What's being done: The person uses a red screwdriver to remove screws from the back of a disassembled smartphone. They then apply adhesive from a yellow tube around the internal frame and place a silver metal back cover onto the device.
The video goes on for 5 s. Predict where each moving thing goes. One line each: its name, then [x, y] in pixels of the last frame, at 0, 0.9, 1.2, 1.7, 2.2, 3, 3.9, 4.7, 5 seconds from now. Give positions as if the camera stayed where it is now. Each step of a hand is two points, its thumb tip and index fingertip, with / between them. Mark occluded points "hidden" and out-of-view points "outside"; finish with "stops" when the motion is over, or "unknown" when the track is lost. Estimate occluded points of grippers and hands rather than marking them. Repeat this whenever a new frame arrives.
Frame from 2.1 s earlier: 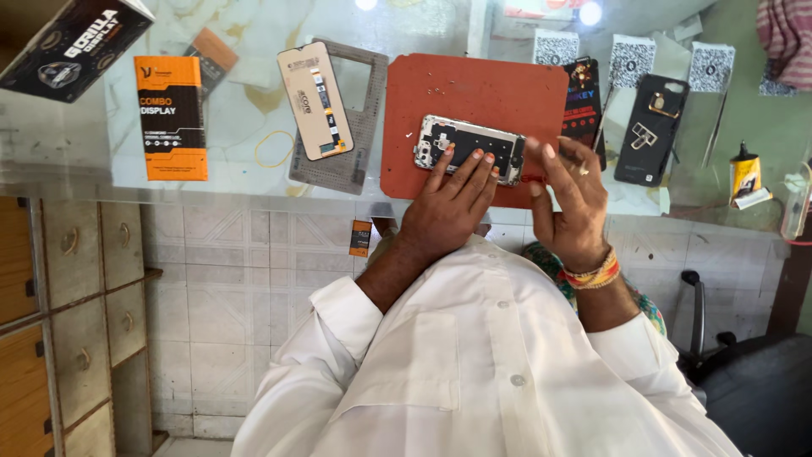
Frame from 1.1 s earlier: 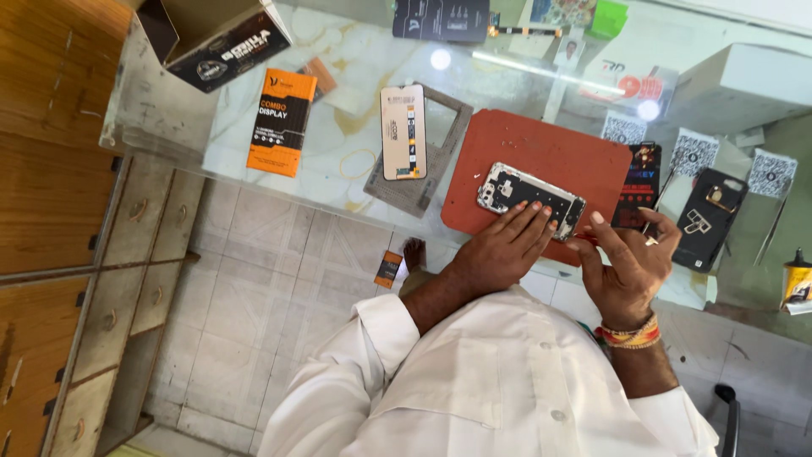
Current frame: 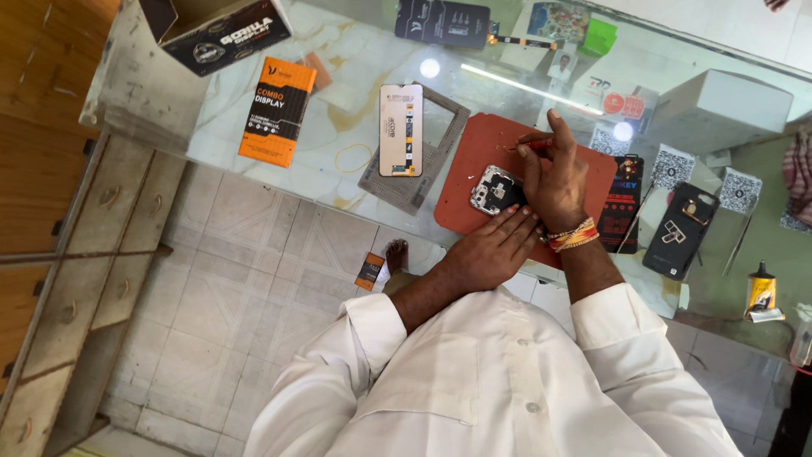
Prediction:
red screwdriver: [535, 145] [547, 187] [541, 192] [543, 193] [539, 194] [540, 195] [544, 195] [519, 202] [508, 201]
left hand: [523, 251]/[533, 228] [532, 247]/[538, 228] [532, 249]/[536, 232] [531, 248]/[536, 231] [531, 248]/[534, 232] [512, 254]/[493, 233] [509, 249]/[490, 233] [523, 270]/[526, 247] [524, 279]/[527, 244]
right hand: [526, 144]/[554, 110] [528, 192]/[562, 154] [524, 196]/[556, 161] [527, 197]/[557, 163] [523, 196]/[551, 163] [523, 200]/[553, 165] [523, 198]/[555, 164] [510, 205]/[524, 179] [512, 201]/[507, 178]

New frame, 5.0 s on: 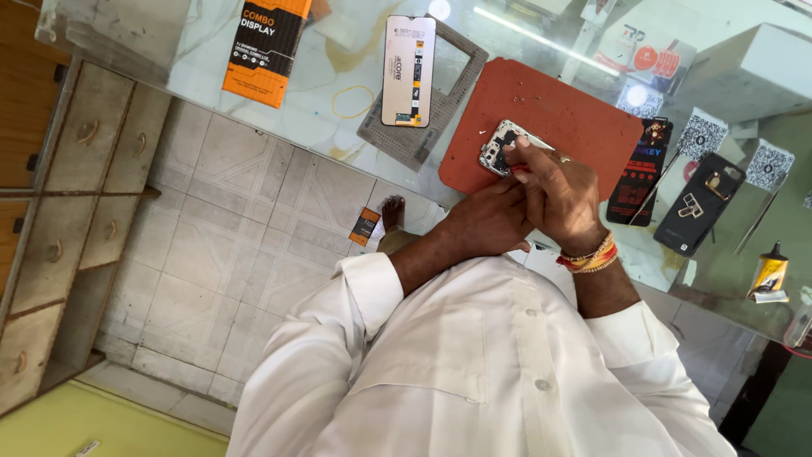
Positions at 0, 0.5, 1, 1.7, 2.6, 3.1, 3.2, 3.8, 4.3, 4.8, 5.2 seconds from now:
red screwdriver: [519, 165] [530, 166] [532, 168] [534, 172] [542, 170] [538, 168] [539, 168] [541, 163] stops
left hand: [523, 248]/[530, 211] [527, 222]/[526, 213] [528, 222]/[529, 212] [530, 220]/[532, 207] [535, 223]/[537, 211] [540, 222]/[543, 207] [543, 221]/[547, 206] [543, 221]/[548, 204] [544, 222]/[546, 211] [544, 221]/[547, 209] [545, 220]/[550, 206]
right hand: [522, 165]/[521, 138] [526, 163]/[535, 146] [528, 165]/[539, 150] [530, 167]/[542, 149] [530, 167]/[553, 141] [530, 164]/[545, 139] [529, 165]/[547, 137] [540, 165]/[549, 135] [521, 169]/[538, 139] [527, 168]/[543, 136] [535, 165]/[547, 134]

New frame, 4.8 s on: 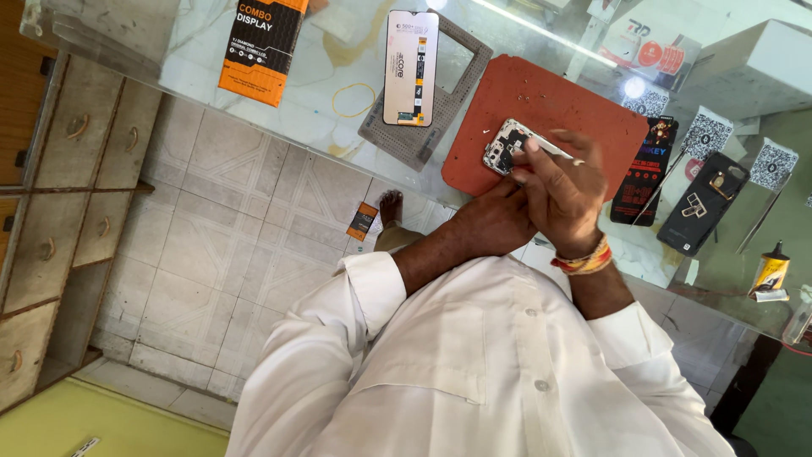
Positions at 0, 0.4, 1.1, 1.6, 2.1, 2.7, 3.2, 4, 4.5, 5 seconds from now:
red screwdriver: [524, 166] [529, 163] [526, 159] [539, 154] [571, 81] [570, 86] [558, 126] [548, 129] [546, 133] [521, 143]
left hand: [531, 223]/[534, 211] [532, 222]/[538, 208] [530, 223]/[536, 205] [532, 221]/[541, 204] [541, 217]/[555, 195] [541, 218]/[555, 197] [538, 220]/[546, 206] stops
right hand: [515, 170]/[530, 138] [523, 167]/[534, 136] [521, 165]/[528, 136] [525, 157]/[559, 114] [559, 80]/[618, 29] [558, 84]/[616, 37] [536, 134]/[588, 88] [529, 136]/[571, 89] [528, 137]/[567, 95] [517, 144]/[524, 112]

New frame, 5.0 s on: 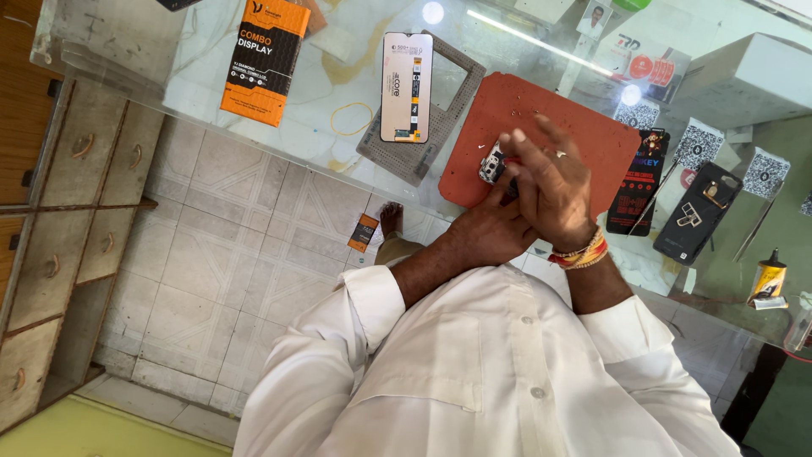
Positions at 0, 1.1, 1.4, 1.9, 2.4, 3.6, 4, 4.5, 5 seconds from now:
red screwdriver: [515, 160] [521, 153] [517, 157] [509, 156] [561, 103] [554, 128] [552, 127] [529, 136] [517, 139]
right hand: [512, 160]/[517, 131] [517, 152]/[519, 122] [511, 158]/[520, 124] [501, 166]/[513, 126] [548, 104]/[591, 62] [531, 132]/[578, 91] [528, 132]/[575, 90] [513, 139]/[548, 100] [517, 140]/[525, 112]

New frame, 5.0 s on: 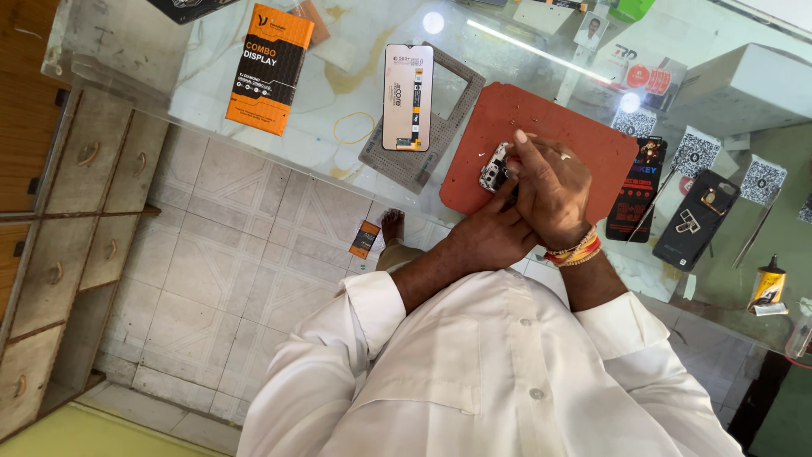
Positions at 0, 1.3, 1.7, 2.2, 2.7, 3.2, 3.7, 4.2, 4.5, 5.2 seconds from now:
red screwdriver: [514, 156] [516, 161] [524, 148] [516, 150] [578, 89] [561, 87] [576, 110] [574, 148] stops
left hand: [533, 239]/[537, 225] [534, 241]/[542, 224] [534, 241]/[546, 223] [532, 237]/[544, 220] [535, 236]/[550, 214] [537, 235]/[549, 215] [535, 236]/[552, 213] [534, 237]/[546, 218] stops
right hand: [515, 156]/[520, 132] [504, 159]/[520, 123] [520, 154]/[529, 120] [506, 160]/[518, 122] [562, 88]/[623, 41] [546, 84]/[601, 30] [560, 111]/[618, 70] [558, 153]/[611, 113] stops

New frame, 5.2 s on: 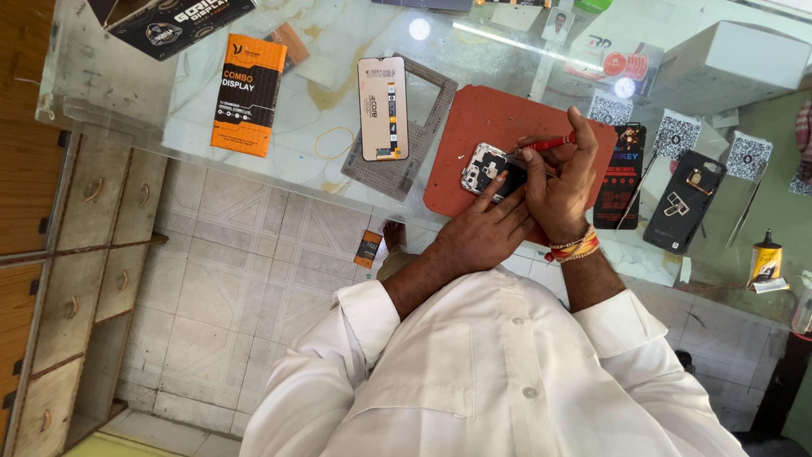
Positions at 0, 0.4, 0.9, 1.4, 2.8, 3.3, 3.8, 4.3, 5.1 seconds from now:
red screwdriver: [546, 145] [545, 145] [544, 146] [526, 151] [521, 150] [517, 153] [520, 149] [548, 123] [545, 105]
right hand: [533, 147]/[575, 108] [531, 148]/[575, 108] [532, 148]/[574, 108] [524, 151]/[534, 118] [510, 152]/[525, 112] [513, 149]/[515, 116] [515, 147]/[519, 120] [538, 124]/[583, 85] [538, 105]/[583, 61]

